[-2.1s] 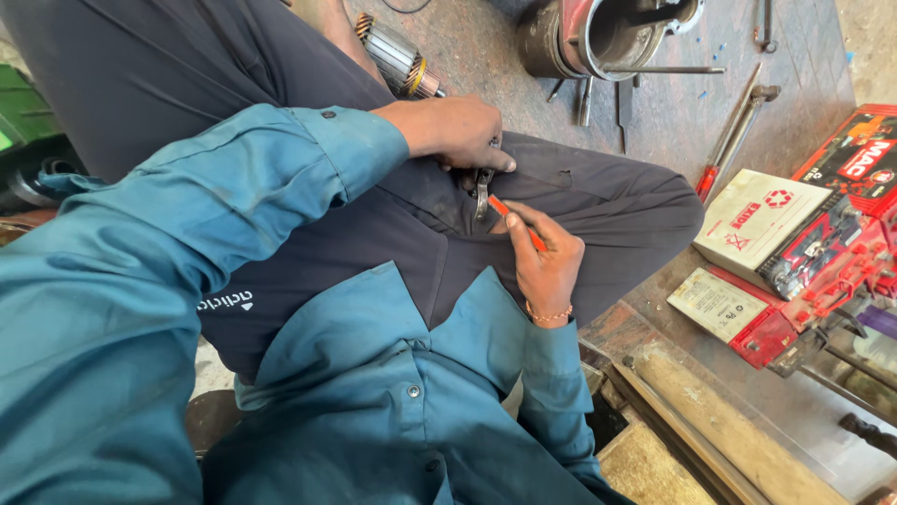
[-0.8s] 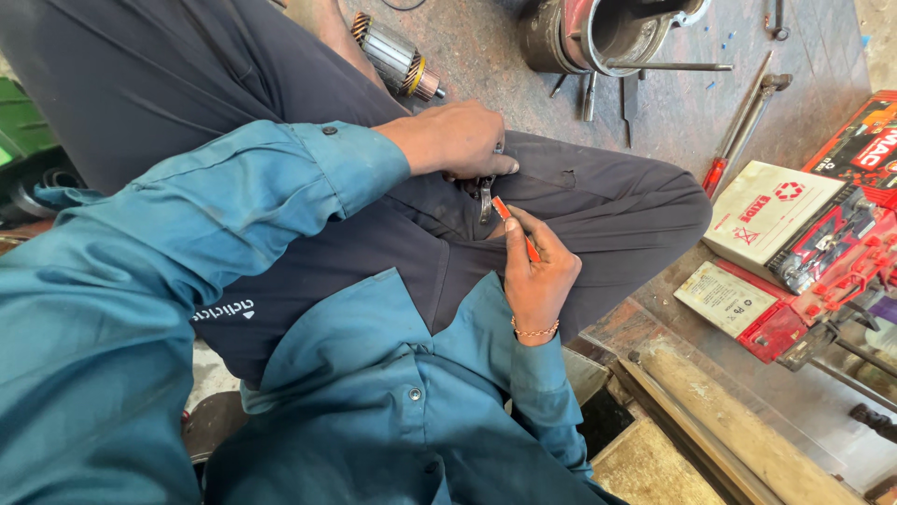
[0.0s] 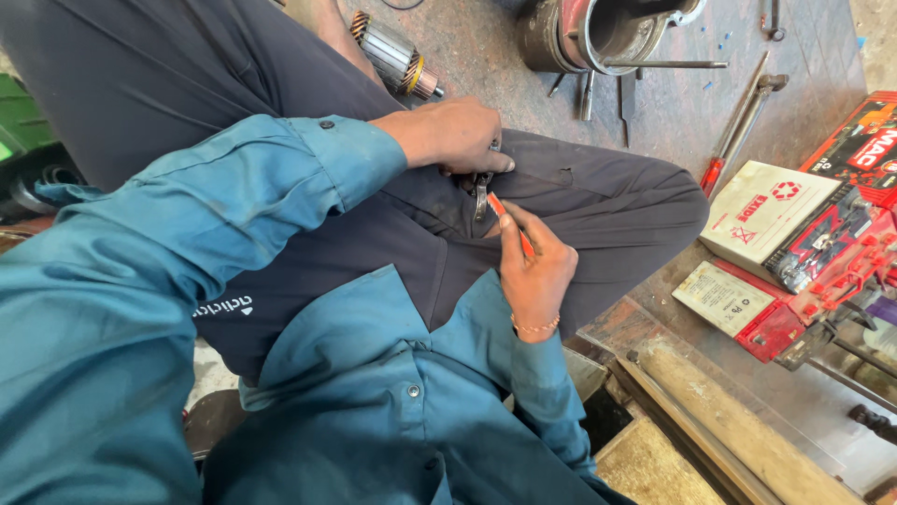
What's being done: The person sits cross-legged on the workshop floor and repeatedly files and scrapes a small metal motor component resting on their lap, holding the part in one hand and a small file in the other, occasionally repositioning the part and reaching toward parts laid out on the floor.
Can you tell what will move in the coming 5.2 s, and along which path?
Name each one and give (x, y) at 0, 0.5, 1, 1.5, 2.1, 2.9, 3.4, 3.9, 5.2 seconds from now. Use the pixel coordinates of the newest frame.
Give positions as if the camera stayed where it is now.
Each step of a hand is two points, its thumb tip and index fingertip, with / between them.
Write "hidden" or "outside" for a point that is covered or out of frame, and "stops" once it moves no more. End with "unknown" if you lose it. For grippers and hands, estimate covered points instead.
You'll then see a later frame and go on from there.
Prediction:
small red file: (510, 224) (509, 233) (512, 234) stops
left hand: (508, 168)/(468, 168) (504, 166)/(470, 164) (505, 162)/(473, 169) (505, 159)/(478, 176) stops
right hand: (507, 216)/(505, 203) (506, 222)/(505, 209) (508, 225)/(508, 210) (508, 226)/(509, 210) (513, 230)/(511, 214) (514, 230)/(514, 213) (514, 232)/(514, 215) (516, 236)/(513, 208) (509, 233)/(510, 203)

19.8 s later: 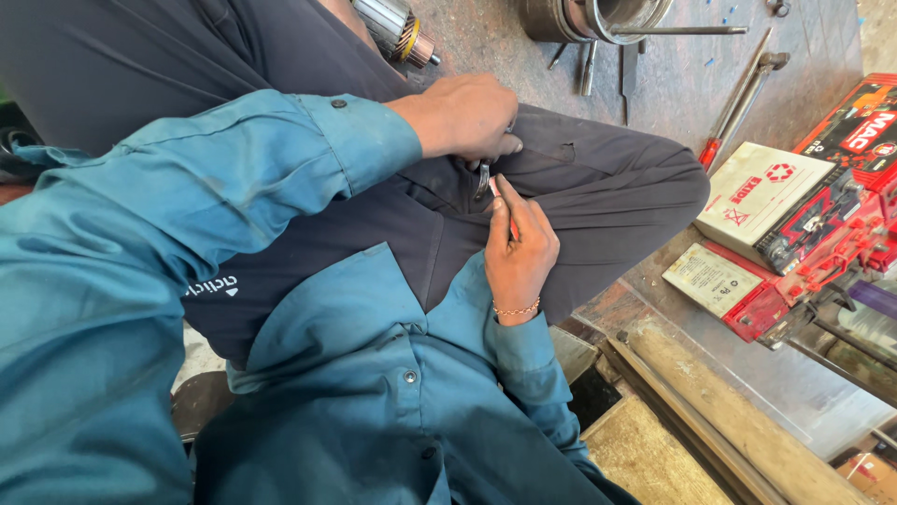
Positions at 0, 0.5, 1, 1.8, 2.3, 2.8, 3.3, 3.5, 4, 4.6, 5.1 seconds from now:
small red file: (505, 208) (511, 198) (505, 211) (501, 214) (501, 200) (493, 221) (500, 209) (500, 210) (494, 216) (491, 224) (493, 225)
left hand: (511, 150)/(481, 143) (503, 137)/(471, 138) (500, 145)/(463, 146) (497, 151)/(468, 147) (498, 156)/(473, 152) (494, 150)/(468, 143) (499, 137)/(468, 137) (497, 139)/(464, 139) (497, 145)/(464, 144) stops
right hand: (502, 201)/(501, 175) (502, 187)/(507, 166) (494, 199)/(495, 179) (491, 202)/(490, 179) (494, 196)/(492, 173) (485, 205)/(483, 181) (489, 197)/(490, 175) (489, 196)/(489, 172) (484, 203)/(484, 181) stops

